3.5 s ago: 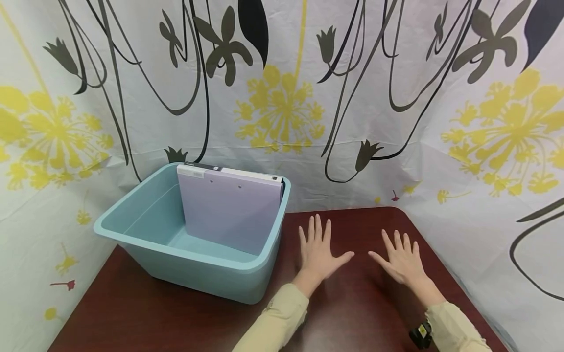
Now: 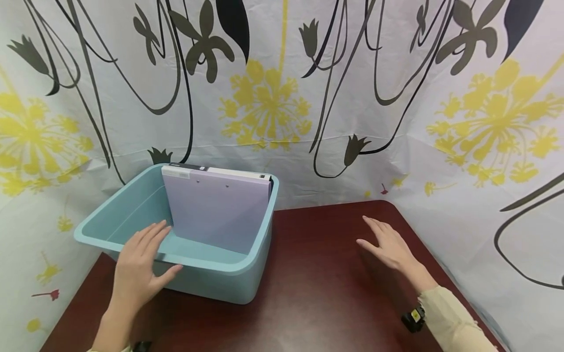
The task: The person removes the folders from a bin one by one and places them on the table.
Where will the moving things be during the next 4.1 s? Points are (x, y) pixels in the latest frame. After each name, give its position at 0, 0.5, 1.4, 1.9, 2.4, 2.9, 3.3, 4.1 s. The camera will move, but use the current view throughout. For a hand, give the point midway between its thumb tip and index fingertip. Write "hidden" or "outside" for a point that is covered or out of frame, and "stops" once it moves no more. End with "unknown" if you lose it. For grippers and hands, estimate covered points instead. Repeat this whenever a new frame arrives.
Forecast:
left hand: (181, 246) (165, 249) (160, 249) stops
right hand: (366, 229) (360, 226) (342, 214) (318, 202) (300, 194) (284, 189) (273, 188) (262, 185)

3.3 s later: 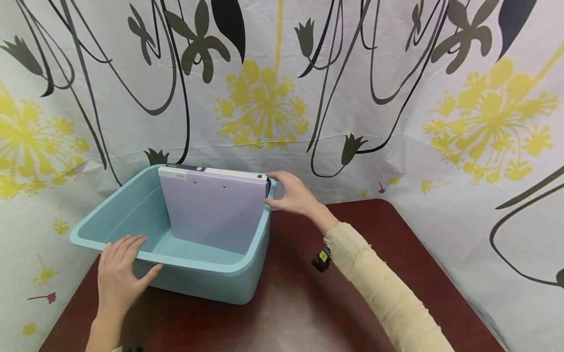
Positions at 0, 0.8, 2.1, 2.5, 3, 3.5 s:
lavender folder: (213, 209) (213, 209) (213, 211) (211, 211) (210, 206) (205, 188)
right hand: (270, 188) (259, 185) (247, 190) (243, 188) (246, 184) (252, 171)

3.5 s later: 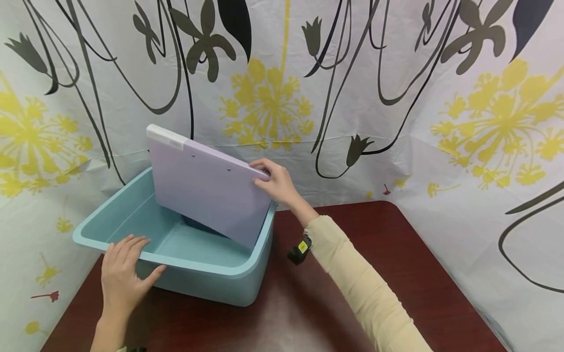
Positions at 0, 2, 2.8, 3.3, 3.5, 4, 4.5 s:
lavender folder: (210, 189) (267, 110) (325, 119) (342, 132) (341, 142) (341, 171) (337, 193)
right hand: (257, 172) (345, 153) (397, 171) (413, 183) (414, 189) (407, 203) (400, 217)

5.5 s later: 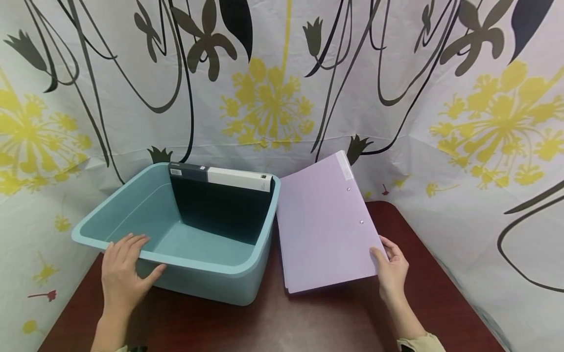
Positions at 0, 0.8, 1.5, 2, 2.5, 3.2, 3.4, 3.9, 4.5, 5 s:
lavender folder: (325, 227) (318, 238) (316, 245) (315, 248) (315, 251) stops
right hand: (380, 243) (372, 251) (366, 255) (366, 258) (362, 261) (362, 263) (362, 264) (364, 270) (365, 261) (361, 240)

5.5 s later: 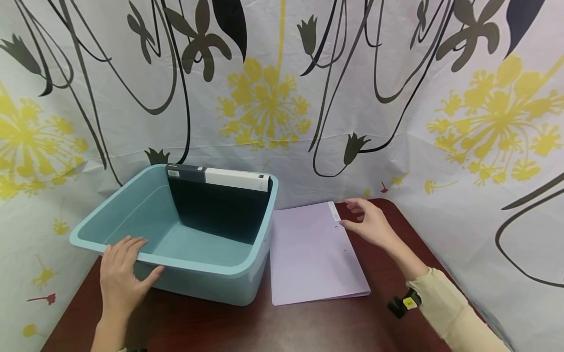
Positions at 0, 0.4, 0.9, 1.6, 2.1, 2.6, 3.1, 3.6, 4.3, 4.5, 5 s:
right hand: (348, 212) (329, 190) (305, 172) (280, 168) (267, 172) (262, 175) (260, 178) (258, 181) (255, 185) (254, 184) (254, 176)

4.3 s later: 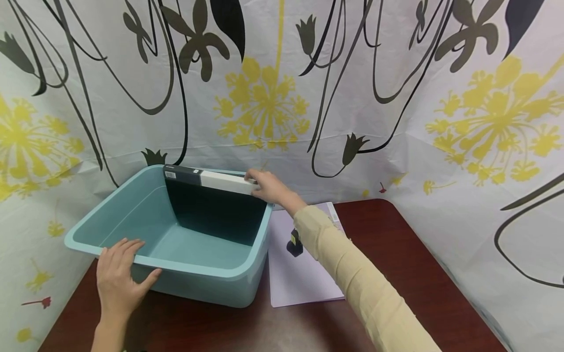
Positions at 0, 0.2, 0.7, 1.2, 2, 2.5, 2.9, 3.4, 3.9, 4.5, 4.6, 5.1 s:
black folder with white spine label: (215, 205) (216, 206) (215, 204) (220, 194) (218, 182) (224, 168) (231, 153) (240, 137) (261, 123) (295, 111) (300, 111) (317, 125)
right hand: (254, 186) (253, 185) (252, 176) (262, 166) (271, 159) (283, 152) (296, 146) (314, 138) (339, 134) (379, 132) (384, 134) (401, 148)

